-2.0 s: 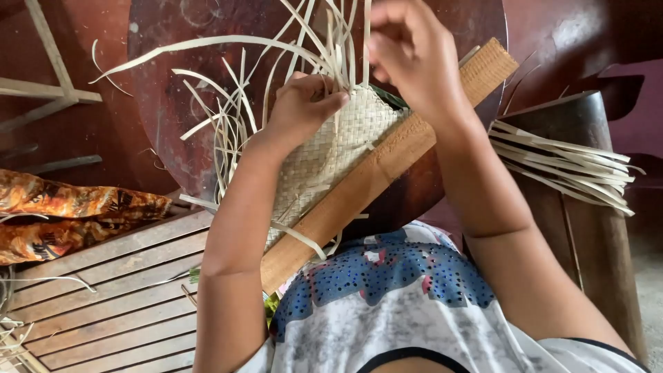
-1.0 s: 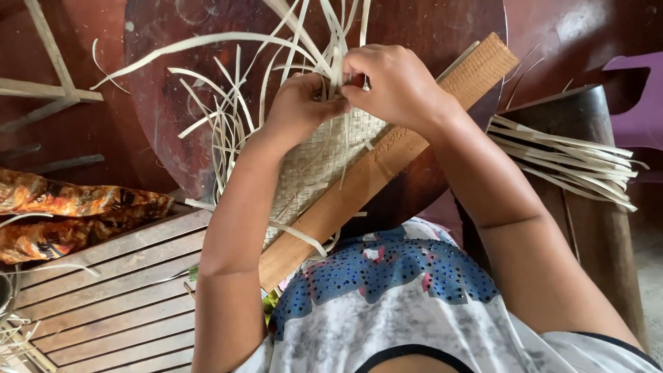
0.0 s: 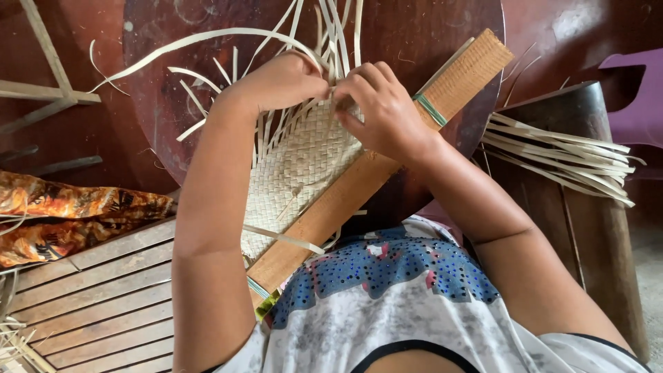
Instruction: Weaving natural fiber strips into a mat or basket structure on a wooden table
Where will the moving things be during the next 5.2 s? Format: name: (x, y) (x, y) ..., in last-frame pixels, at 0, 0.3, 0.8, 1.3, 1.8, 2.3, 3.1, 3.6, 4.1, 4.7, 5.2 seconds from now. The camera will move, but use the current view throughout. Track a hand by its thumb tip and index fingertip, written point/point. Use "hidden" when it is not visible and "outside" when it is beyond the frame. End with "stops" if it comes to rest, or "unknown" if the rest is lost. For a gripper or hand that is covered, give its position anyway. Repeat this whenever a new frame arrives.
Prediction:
left hand: (321, 97)/(314, 98) (326, 94)/(313, 100) (322, 90)/(315, 96) (330, 98)/(328, 98) (324, 92)/(335, 68) (329, 90)/(314, 89) (342, 93)/(339, 90) (338, 90)/(334, 96) (342, 94)/(340, 96) (342, 89)/(329, 103) (339, 97)/(326, 110)
right hand: (334, 111)/(340, 101) (340, 87)/(345, 87) (340, 80)/(345, 78) (341, 77)/(342, 74) (320, 85)/(319, 83) (345, 70)/(338, 83) (356, 79)/(373, 78) (375, 80)/(393, 77) (341, 69)/(343, 63) (343, 114)/(342, 112) (357, 111)/(353, 95)

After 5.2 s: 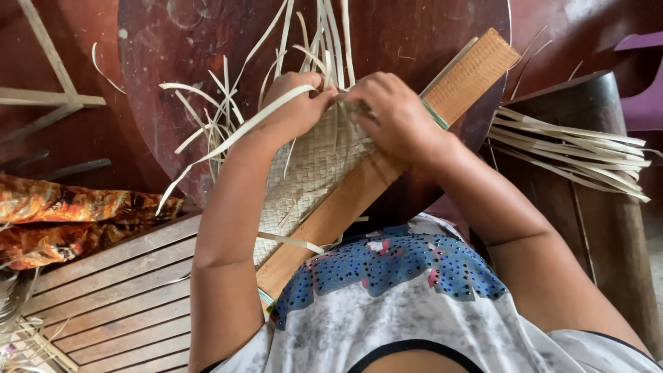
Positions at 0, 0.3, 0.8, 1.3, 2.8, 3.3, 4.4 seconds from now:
partly woven straw basket with loose fiber strips: (313, 161) (313, 161) (319, 154) (320, 156) (327, 160) stops
left hand: (334, 99)/(322, 114) (332, 97)/(328, 103) (333, 93)/(334, 108) (341, 95)/(333, 104) (352, 100)/(345, 100) (345, 99)/(343, 115) (354, 101)/(355, 103)
right hand: (353, 113)/(348, 98) (342, 92)/(340, 91) (366, 46)/(364, 52) (348, 91)/(352, 94) (375, 77)/(374, 80) (356, 84)/(362, 83) (358, 93)/(359, 90)

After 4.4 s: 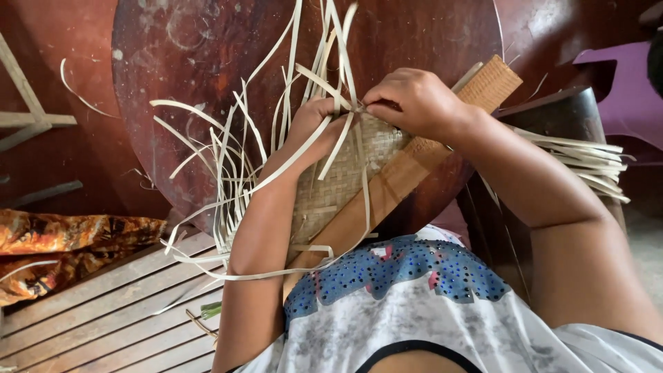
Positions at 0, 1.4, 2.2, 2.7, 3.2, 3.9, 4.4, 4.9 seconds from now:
left hand: (362, 117)/(362, 118) (360, 119)/(361, 112) (363, 116)/(361, 112) (358, 116)/(361, 116) (356, 119)/(347, 127) (349, 115)/(349, 122) stops
right hand: (366, 108)/(366, 105) (379, 101)/(379, 106) (376, 100)/(373, 98) (376, 85)/(380, 84) (379, 95)/(376, 96) (374, 102)/(387, 91) (406, 31)/(409, 11) outside

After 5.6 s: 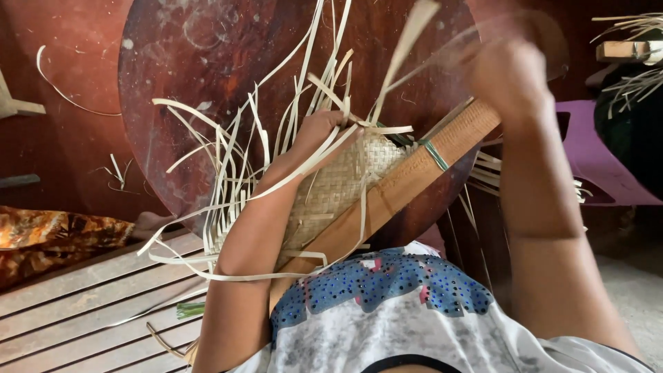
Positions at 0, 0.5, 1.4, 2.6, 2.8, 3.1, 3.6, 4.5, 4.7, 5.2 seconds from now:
left hand: (361, 131)/(360, 133) (365, 130)/(364, 129) (363, 132)/(363, 134) (362, 123)/(360, 137) (362, 115)/(347, 139) (360, 117)/(342, 137) (360, 110)/(350, 133) (365, 124)/(364, 133) (370, 130)/(364, 132) (369, 128)/(361, 138)
right hand: (470, 63)/(486, 78) (398, 178)/(388, 181) (367, 41)/(363, 48) (375, 115)/(369, 116) (366, 123)/(368, 120) (371, 119)/(370, 125) (383, 121)/(385, 116) (384, 138)/(390, 134) (376, 164)/(380, 166) (375, 120)/(377, 115)

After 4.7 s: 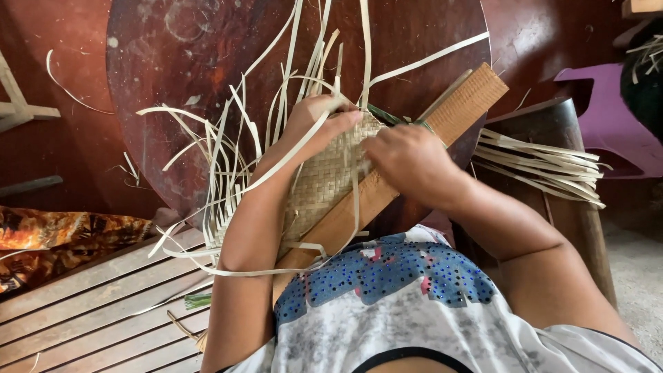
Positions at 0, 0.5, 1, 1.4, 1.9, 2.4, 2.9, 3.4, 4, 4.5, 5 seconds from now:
left hand: (359, 116)/(355, 118) (358, 114)/(351, 125) (358, 106)/(339, 126) (356, 99)/(346, 120) (352, 100)/(344, 120) (348, 92)/(337, 120) (355, 112)/(356, 114) (358, 117)/(349, 129) (360, 117)/(364, 118) (361, 101)/(352, 111) (354, 106)/(353, 112)
right hand: (370, 151)/(375, 153) (364, 105)/(368, 100) (369, 100)/(372, 104) (368, 99)/(367, 100) (370, 104)/(369, 103) (370, 112)/(369, 104) (366, 104)/(369, 107) (371, 140)/(369, 131) (363, 105)/(369, 108) (354, 103)/(357, 106) (362, 97)/(364, 110)

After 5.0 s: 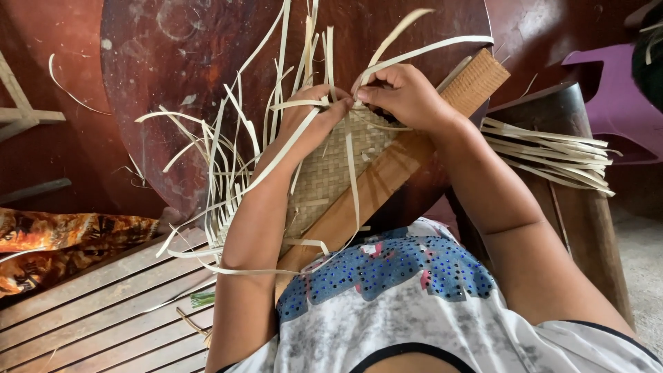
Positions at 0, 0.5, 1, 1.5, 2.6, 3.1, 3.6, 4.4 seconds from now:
left hand: (349, 101)/(349, 107) (348, 106)/(351, 104) (351, 112)/(348, 109) (348, 105)/(351, 113) (349, 104)/(351, 105) (349, 106)/(350, 118) (349, 107)/(352, 114) (354, 112)/(347, 83)
right hand: (357, 91)/(360, 105) (364, 104)/(366, 110) (371, 103)/(384, 107) (371, 114)/(368, 114) (390, 156)/(387, 152) (489, 260)/(482, 259) (406, 117)/(402, 62) (370, 114)/(372, 109)

